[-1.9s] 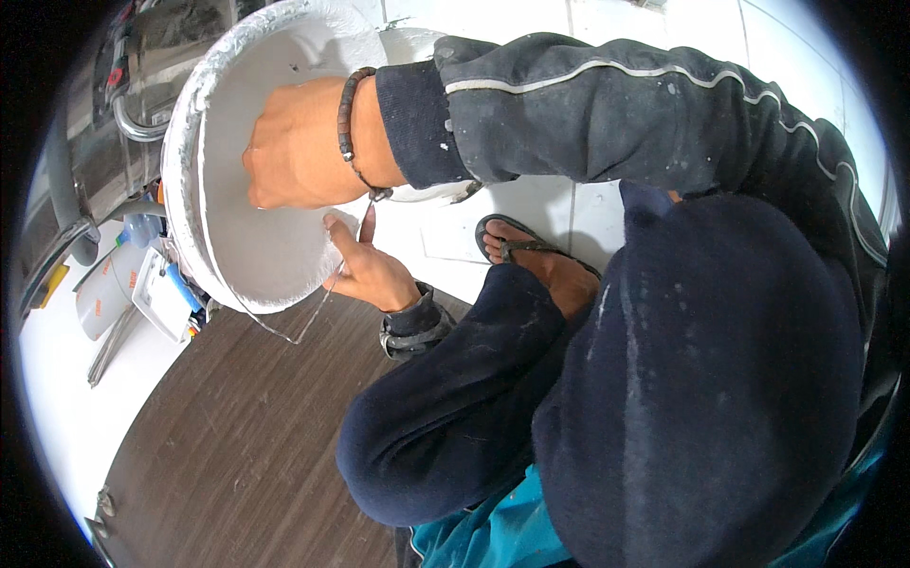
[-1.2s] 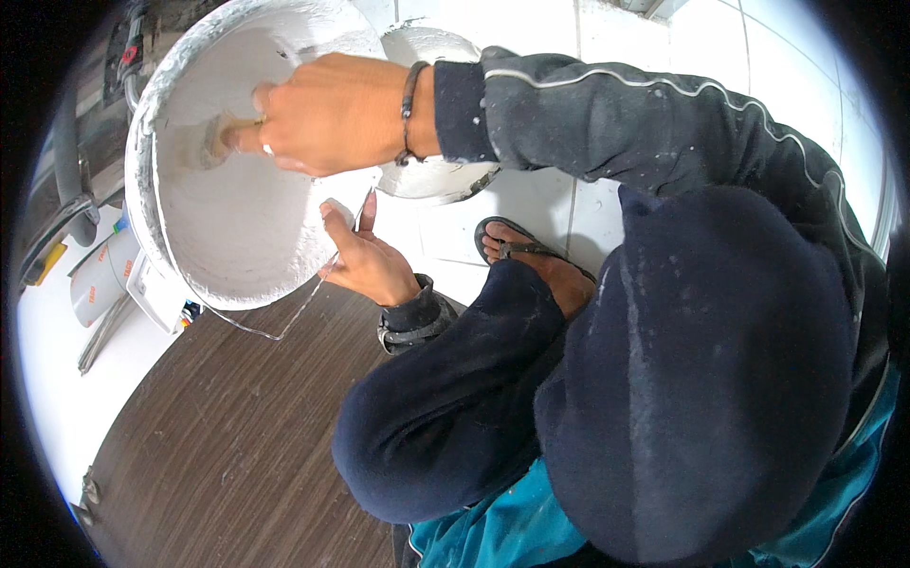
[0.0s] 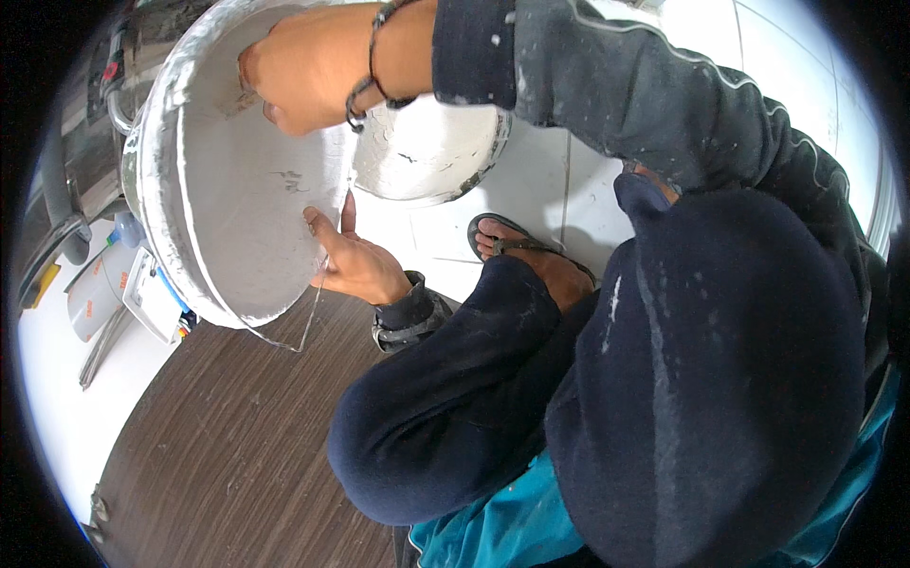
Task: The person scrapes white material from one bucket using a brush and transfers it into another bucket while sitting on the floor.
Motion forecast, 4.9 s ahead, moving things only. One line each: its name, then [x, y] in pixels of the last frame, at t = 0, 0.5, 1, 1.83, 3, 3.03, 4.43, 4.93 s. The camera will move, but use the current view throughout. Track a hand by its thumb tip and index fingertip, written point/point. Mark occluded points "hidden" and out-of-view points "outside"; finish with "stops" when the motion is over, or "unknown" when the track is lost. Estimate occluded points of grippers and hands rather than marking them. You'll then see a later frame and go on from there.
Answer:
green bucket coated white inside: [230, 159] [219, 169] [215, 187] [253, 142] [252, 163] [254, 164] [297, 142] [293, 148]
wooden paintbrush with red tip: [245, 99] [281, 114] [235, 117] hidden hidden hidden [448, 49] [484, 33]
left hand: [312, 209]/[305, 203] [308, 211]/[279, 212] [304, 207]/[273, 205] [307, 215]/[283, 214] [314, 217]/[297, 221] [316, 217]/[299, 221] [338, 205]/[326, 201] [331, 207]/[319, 203]
right hand: [290, 105]/[285, 96] [314, 124]/[332, 100] [289, 126]/[277, 116] [441, 122]/[425, 107] [475, 97]/[469, 83] [473, 97]/[467, 82] [524, 28]/[468, 30] [545, 5]/[505, 12]

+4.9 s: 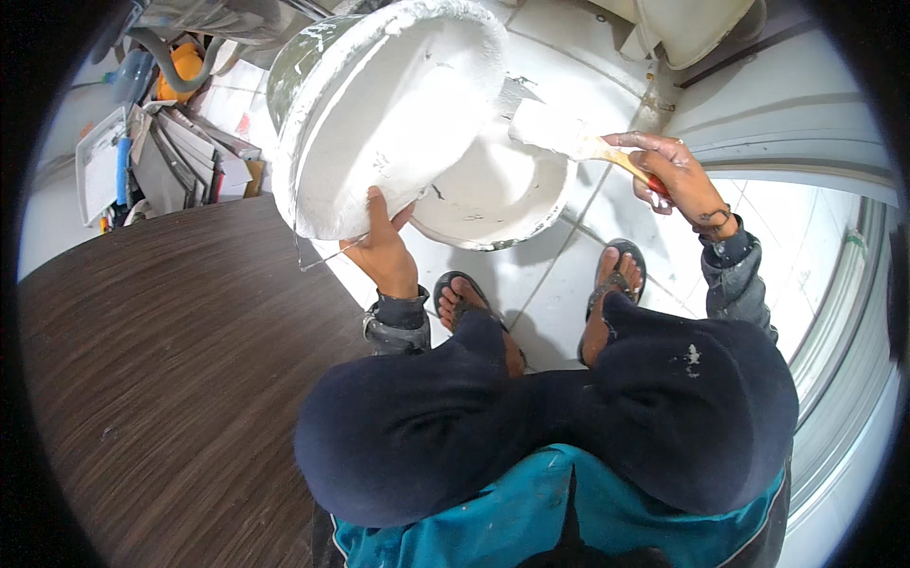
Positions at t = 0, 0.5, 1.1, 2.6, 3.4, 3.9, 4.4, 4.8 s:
green bucket coated white inside: [381, 116] [387, 73] [410, 71] [391, 83] [383, 89] [369, 91] [376, 88] [371, 80]
wooden paintbrush with red tip: [586, 145] [504, 82] [413, 46] [442, 94] [489, 56] [446, 78] [485, 78] [513, 80]
left hand: [378, 189]/[360, 178] [391, 164]/[388, 160] [416, 163]/[403, 157] [404, 169]/[380, 157] [405, 168]/[383, 154] [414, 165]/[404, 154] [396, 171]/[367, 154] [396, 166]/[372, 146]
right hand: [638, 155]/[607, 140] [523, 129]/[507, 109] [437, 92]/[436, 89] [466, 130]/[464, 115] [509, 89]/[506, 91] [505, 97]/[493, 83] [446, 92]/[443, 82] [547, 100]/[530, 96]

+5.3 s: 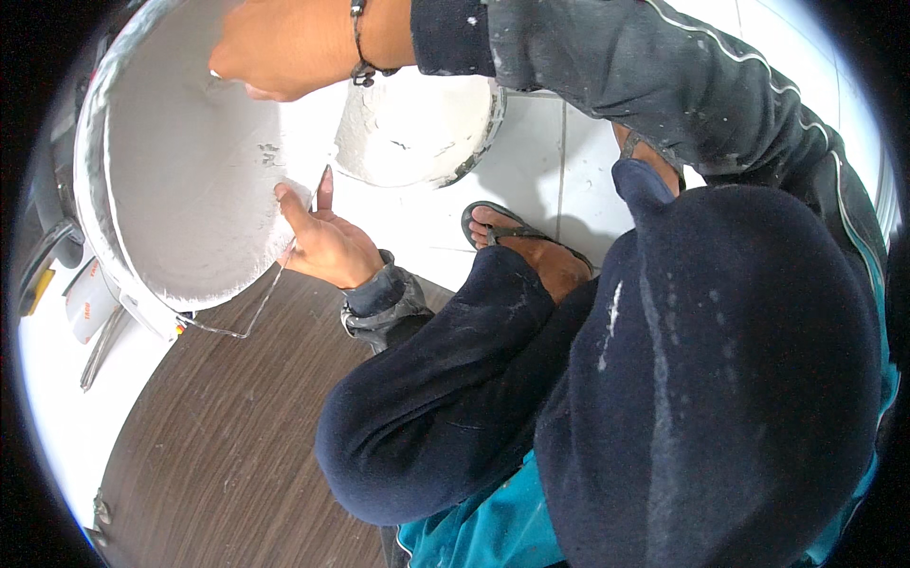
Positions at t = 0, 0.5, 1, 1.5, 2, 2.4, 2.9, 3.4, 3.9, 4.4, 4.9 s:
green bucket coated white inside: [199, 153] [212, 153] [218, 144] [210, 142] [219, 142] [218, 147] [204, 137] [219, 148] [247, 138] [245, 142] [282, 131]
wooden paintbrush with red tip: [225, 80] [239, 91] [287, 98] [338, 110] [313, 88] [292, 71] [318, 73] [345, 76] [321, 117] [441, 40] [385, 46]
left hand: [289, 187]/[262, 187] [288, 186]/[271, 179] [287, 186]/[261, 185] [277, 193]/[255, 195] [281, 193]/[260, 195] [273, 199]/[262, 199] [275, 192]/[260, 194] [269, 199]/[249, 204] [284, 202]/[270, 200] [293, 200]/[288, 203] [303, 202]/[293, 200]
right hand: [259, 64]/[262, 63] [282, 91]/[286, 77] [254, 98]/[241, 90] [332, 75]/[328, 67] [296, 77]/[295, 69] [351, 76]/[344, 57] [220, 106]/[205, 107] [391, 69]/[400, 54] [361, 81]/[362, 73] [480, 15]/[452, 18] [439, 20]/[422, 24]

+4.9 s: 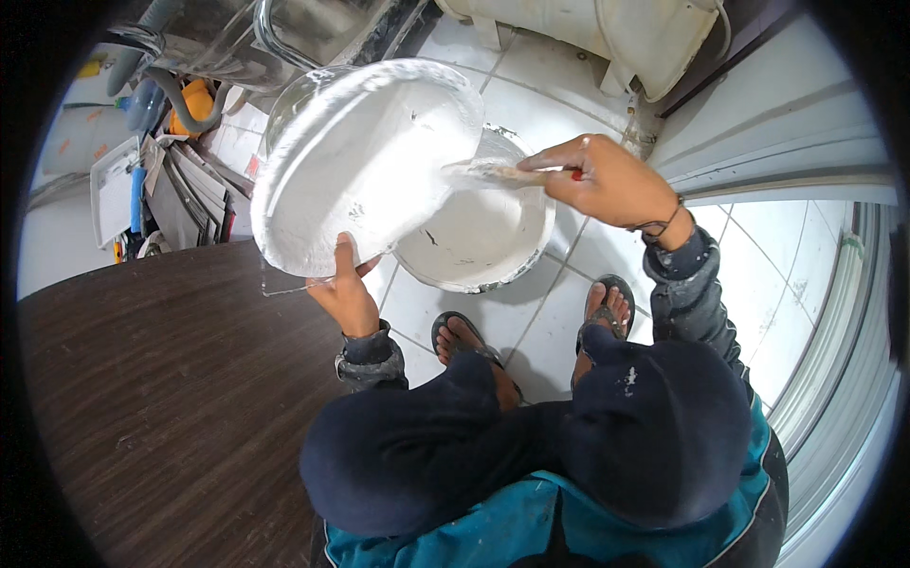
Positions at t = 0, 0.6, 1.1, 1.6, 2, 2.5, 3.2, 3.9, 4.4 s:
green bucket coated white inside: [363, 163] [316, 169] [311, 170] outside hidden hidden hidden hidden hidden
left hand: [343, 235]/[328, 225] [330, 244]/[330, 233] [316, 253]/[323, 241] [263, 111]/[292, 92] unknown
right hand: [554, 187]/[535, 175] [503, 179]/[512, 166] [560, 139]/[562, 109] [624, 214]/[632, 196] [626, 259]/[630, 253] [828, 266]/[841, 239] [797, 220]/[805, 210] [835, 245]/[837, 248] [807, 283]/[801, 283]

